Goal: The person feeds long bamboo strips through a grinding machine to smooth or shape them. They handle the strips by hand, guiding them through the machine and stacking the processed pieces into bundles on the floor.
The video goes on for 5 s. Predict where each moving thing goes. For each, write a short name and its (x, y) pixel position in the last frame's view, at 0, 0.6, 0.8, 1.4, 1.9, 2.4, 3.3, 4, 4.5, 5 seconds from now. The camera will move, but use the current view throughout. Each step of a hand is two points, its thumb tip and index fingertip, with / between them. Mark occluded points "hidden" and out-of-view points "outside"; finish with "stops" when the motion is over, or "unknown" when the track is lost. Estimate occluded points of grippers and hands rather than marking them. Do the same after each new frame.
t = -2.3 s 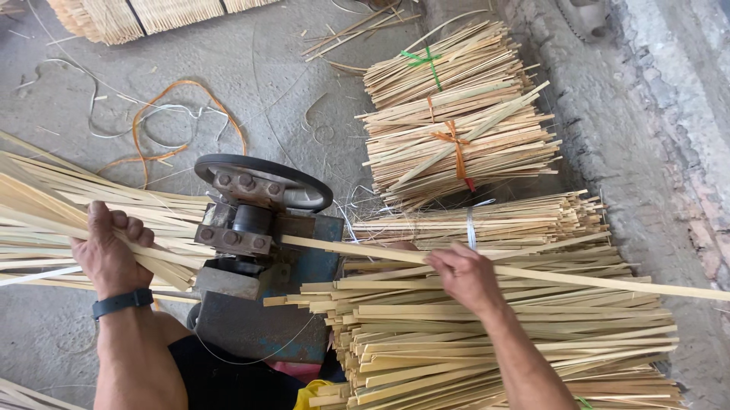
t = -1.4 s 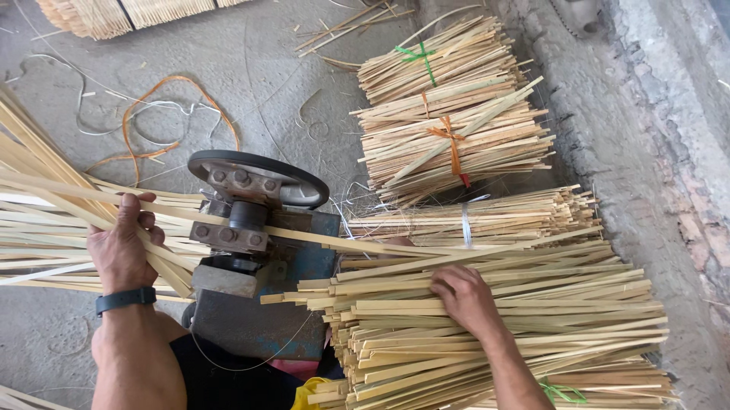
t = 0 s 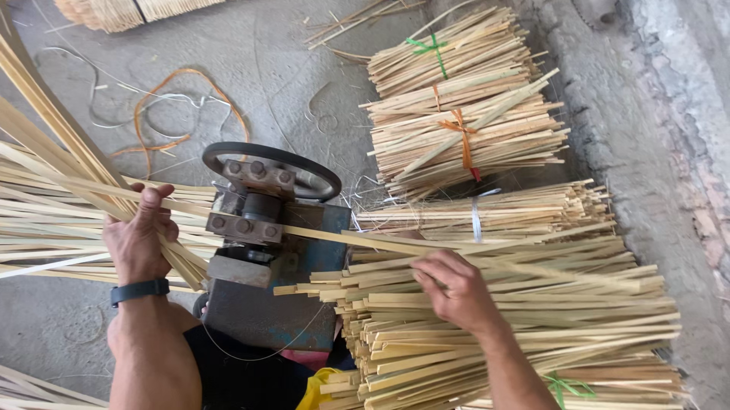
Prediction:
bunch of pale bamboo strips: (86, 177) (92, 173) (85, 180) (78, 219) (77, 178) (56, 197) (72, 188) (46, 221) (45, 181) (70, 167)
long flat bamboo strip: (365, 241) (195, 204) (85, 188) hidden hidden hidden hidden hidden hidden hidden
long flat bamboo strip: hidden (510, 285) (517, 270) (418, 243) (220, 211) hidden hidden hidden hidden hidden
long flat bamboo strip: hidden hidden hidden hidden hidden (501, 266) (223, 209) hidden hidden hidden
long flat bamboo strip: hidden hidden hidden hidden hidden hidden hidden (500, 286) (489, 268) (267, 227)
left hand: (150, 189)/(138, 187) (147, 185)/(145, 188) (139, 189)/(138, 193) (86, 197)/(96, 202) (154, 188)/(151, 186) (110, 189)/(114, 195) (136, 190)/(130, 183) (77, 202)/(83, 203) (129, 199)/(110, 191) (157, 190)/(142, 185)
right hand: (413, 279)/(410, 270) (439, 281)/(433, 276) (404, 253)/(401, 246) (400, 276)/(399, 265) (463, 306)/(461, 302) (399, 251)/(397, 247) (458, 352)/(452, 322) (440, 297)/(434, 291) (348, 254)/(339, 245) (455, 323)/(456, 310)

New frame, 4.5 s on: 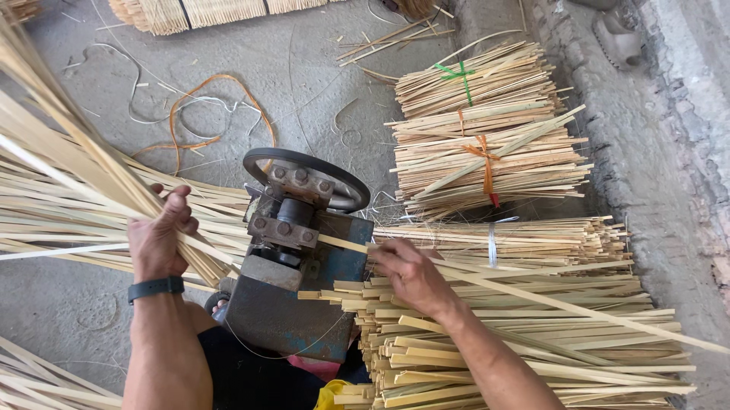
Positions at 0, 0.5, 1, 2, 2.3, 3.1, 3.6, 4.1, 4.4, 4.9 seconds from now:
bunch of pale bamboo strips: (103, 171) (127, 160) (123, 164) (130, 175) (151, 176) (160, 195) (123, 196) (118, 170) (120, 160) (75, 186)
long flat bamboo strip: (525, 295) (301, 233) (123, 172) hidden hidden hidden hidden hidden hidden hidden
long flat bamboo strip: hidden hidden (496, 302) (476, 280) (321, 236) hidden hidden hidden hidden hidden
thin bamboo sliver: hidden hidden hidden (572, 285) (577, 275) (566, 256) hidden hidden hidden hidden
long flat bamboo strip: hidden hidden hidden hidden hidden hidden (523, 301) (301, 230) (234, 206) hidden
left hand: (177, 195)/(157, 185) (203, 188)/(188, 182) (197, 188)/(189, 184) (201, 193)/(197, 187) (203, 187)/(206, 189) (181, 188)/(183, 188) (171, 187)/(169, 190) (199, 191)/(203, 191) (203, 190)/(210, 189) (146, 197)/(156, 200)
right hand: (379, 267)/(371, 257) (480, 347)/(480, 334) (472, 307)/(469, 285) (393, 273)/(393, 254) (550, 243)/(551, 237) (513, 241)/(512, 237) (444, 278)/(446, 266) (466, 283)/(470, 268) (486, 291)/(493, 277) (450, 267)/(453, 268)

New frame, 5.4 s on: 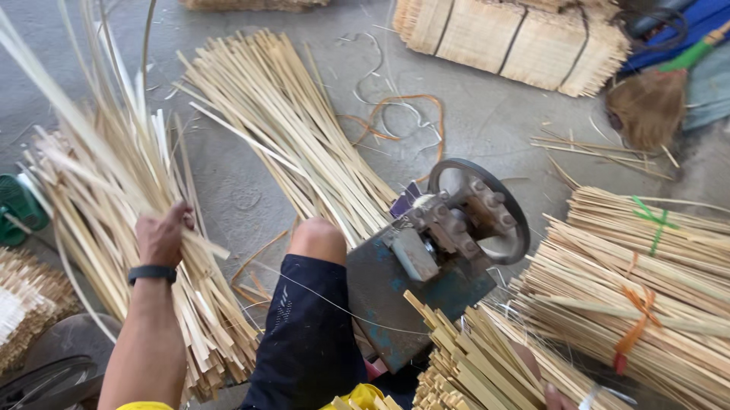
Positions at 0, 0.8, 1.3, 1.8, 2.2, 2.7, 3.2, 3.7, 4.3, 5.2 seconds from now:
bunch of pale bamboo strips: (120, 171) (112, 220) hidden hidden hidden hidden hidden hidden hidden hidden
large pile of loose greenish bamboo strips: (479, 376) (479, 376) outside outside outside outside outside outside stops
long flat bamboo strip: hidden hidden hidden hidden hidden hidden outside outside (519, 278) (373, 129)
left hand: (183, 204)/(187, 211) (195, 266)/(137, 256) (391, 189)/(380, 154) outside/(523, 372) outside/(526, 354) (489, 351)/(485, 308) (447, 304)/(439, 290) (466, 289)/(471, 297) (422, 155)/(401, 139) (385, 130)/(384, 117)
right hand: (543, 362)/(540, 363) (536, 386)/(537, 378) outside outside outside outside outside (587, 368)/(590, 358) (619, 403)/(625, 397) outside

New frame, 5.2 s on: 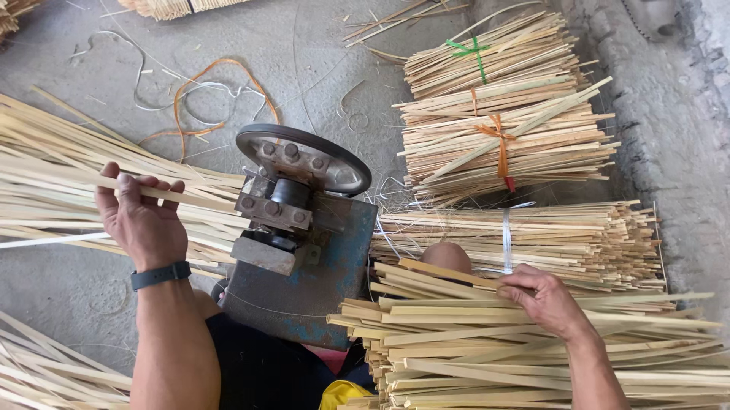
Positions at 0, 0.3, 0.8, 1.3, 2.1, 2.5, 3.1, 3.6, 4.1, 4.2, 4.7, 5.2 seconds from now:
small bunch of pale bamboo strips: hidden hidden hidden hidden hidden (122, 183) (129, 166) (158, 164) (162, 150) (158, 149) (127, 182) (148, 163)
long flat bamboo strip: (114, 184) (104, 162) (115, 138) (139, 124) (135, 115) hidden hidden hidden hidden hidden hidden hidden
long flat bamboo strip: (536, 290) (526, 281) (525, 278) (503, 279) (185, 171) hidden hidden hidden hidden hidden hidden hidden
long flat bamboo strip: hidden hidden hidden (478, 305) (442, 290) (452, 295) (544, 284) (368, 220) (237, 182) (207, 173) hidden hidden
long flat bamboo strip: hidden hidden hidden hidden hidden hidden hidden hidden (530, 292) (541, 283) (531, 276) (312, 212)
left hand: (126, 177)/(118, 162) (128, 175)/(136, 164) (168, 166)/(174, 178) (200, 163)/(206, 168) (190, 162)/(200, 164) (119, 173)/(142, 169) (164, 166)/(170, 178) (187, 157)/(188, 167) (191, 157)/(197, 162) (189, 157)/(196, 163) (121, 175)/(144, 168) (175, 155)/(176, 163)
right hand: (500, 295)/(495, 284) (480, 281)/(476, 270) (435, 255)/(438, 241) (389, 264)/(389, 243) (458, 298)/(456, 289) (478, 295)/(475, 298) (544, 283)/(545, 282) (477, 275)/(475, 271) (503, 289)/(500, 283) (503, 281)/(499, 274) (436, 253)/(434, 243) (482, 292)/(480, 283)

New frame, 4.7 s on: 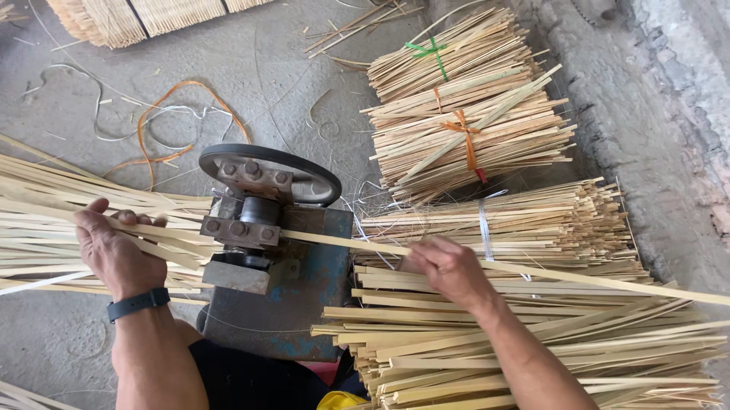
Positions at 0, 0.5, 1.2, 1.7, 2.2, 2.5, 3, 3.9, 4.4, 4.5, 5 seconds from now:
small bunch of pale bamboo strips: (86, 222) (105, 201) (94, 194) (97, 206) (101, 186) (106, 169) (79, 191) (74, 169) (68, 169) (63, 169) (52, 215)
long flat bamboo strip: (502, 266) (284, 230) (93, 202) hidden hidden hidden hidden hidden hidden hidden hidden
long flat bamboo strip: hidden hidden (510, 266) (507, 269) (362, 240) (233, 218) (79, 199) hidden hidden hidden hidden
long flat bamboo strip: hidden hidden hidden hidden hidden hidden (526, 299) (274, 228) (70, 186) (65, 192) hidden
long flat bamboo strip: hidden hidden hidden hidden hidden hidden hidden hidden (507, 283) (506, 279) (488, 259)
left hand: (78, 216)/(103, 205) (134, 189)/(137, 197) (119, 195)/(130, 197) (103, 200)/(121, 203) (146, 191)/(155, 202) (156, 190)/(172, 199) (122, 195)/(135, 200) (136, 187)/(154, 198) (139, 193)/(146, 201) (130, 194)/(137, 202) (83, 211)/(98, 213)
right hand: (410, 255)/(408, 246) (460, 288)/(458, 279) (438, 255)/(434, 250) (417, 253)/(413, 248) (429, 305)/(427, 291) (488, 372)/(480, 346) (449, 282)/(445, 274) (444, 290)/(442, 284) (480, 290)/(474, 283) (476, 289)/(470, 280) (438, 262)/(435, 247)

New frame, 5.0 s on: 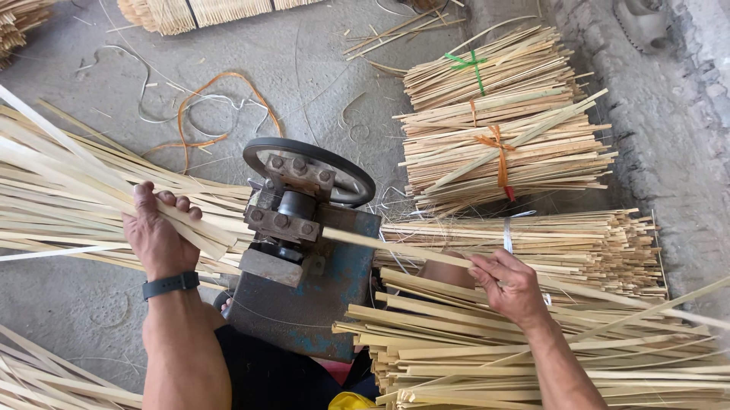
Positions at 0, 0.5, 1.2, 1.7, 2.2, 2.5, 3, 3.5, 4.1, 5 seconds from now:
small bunch of pale bamboo strips: (108, 188) (130, 162) (141, 159) (146, 157) (126, 184) (116, 188) (133, 162) (118, 170) (91, 198) (130, 163)
long flat bamboo strip: (525, 277) (528, 286) (437, 261) (227, 189) hidden hidden hidden hidden hidden hidden
long flat bamboo strip: hidden hidden hidden (534, 300) (534, 288) (480, 272) (247, 209) (107, 176) hidden hidden
long flat bamboo strip: hidden hidden hidden hidden hidden hidden hidden (540, 301) (516, 286) (213, 194)
left hand: (136, 187)/(149, 190) (160, 174)/(182, 180) (204, 174)/(198, 177) (201, 172)/(205, 177) (152, 177)/(165, 185) (144, 177)/(159, 192) (189, 176)/(191, 180) (168, 177)/(174, 186) (131, 187)/(142, 196) (190, 178)/(189, 184)
right hand: (471, 273)/(469, 258) (489, 285)/(486, 275) (459, 291)/(454, 283) (501, 298)/(499, 292) (462, 273)/(461, 267) (436, 280)/(433, 259) (509, 308)/(510, 295) (505, 297)/(499, 291) (452, 275)/(449, 265) (478, 328)/(470, 312)

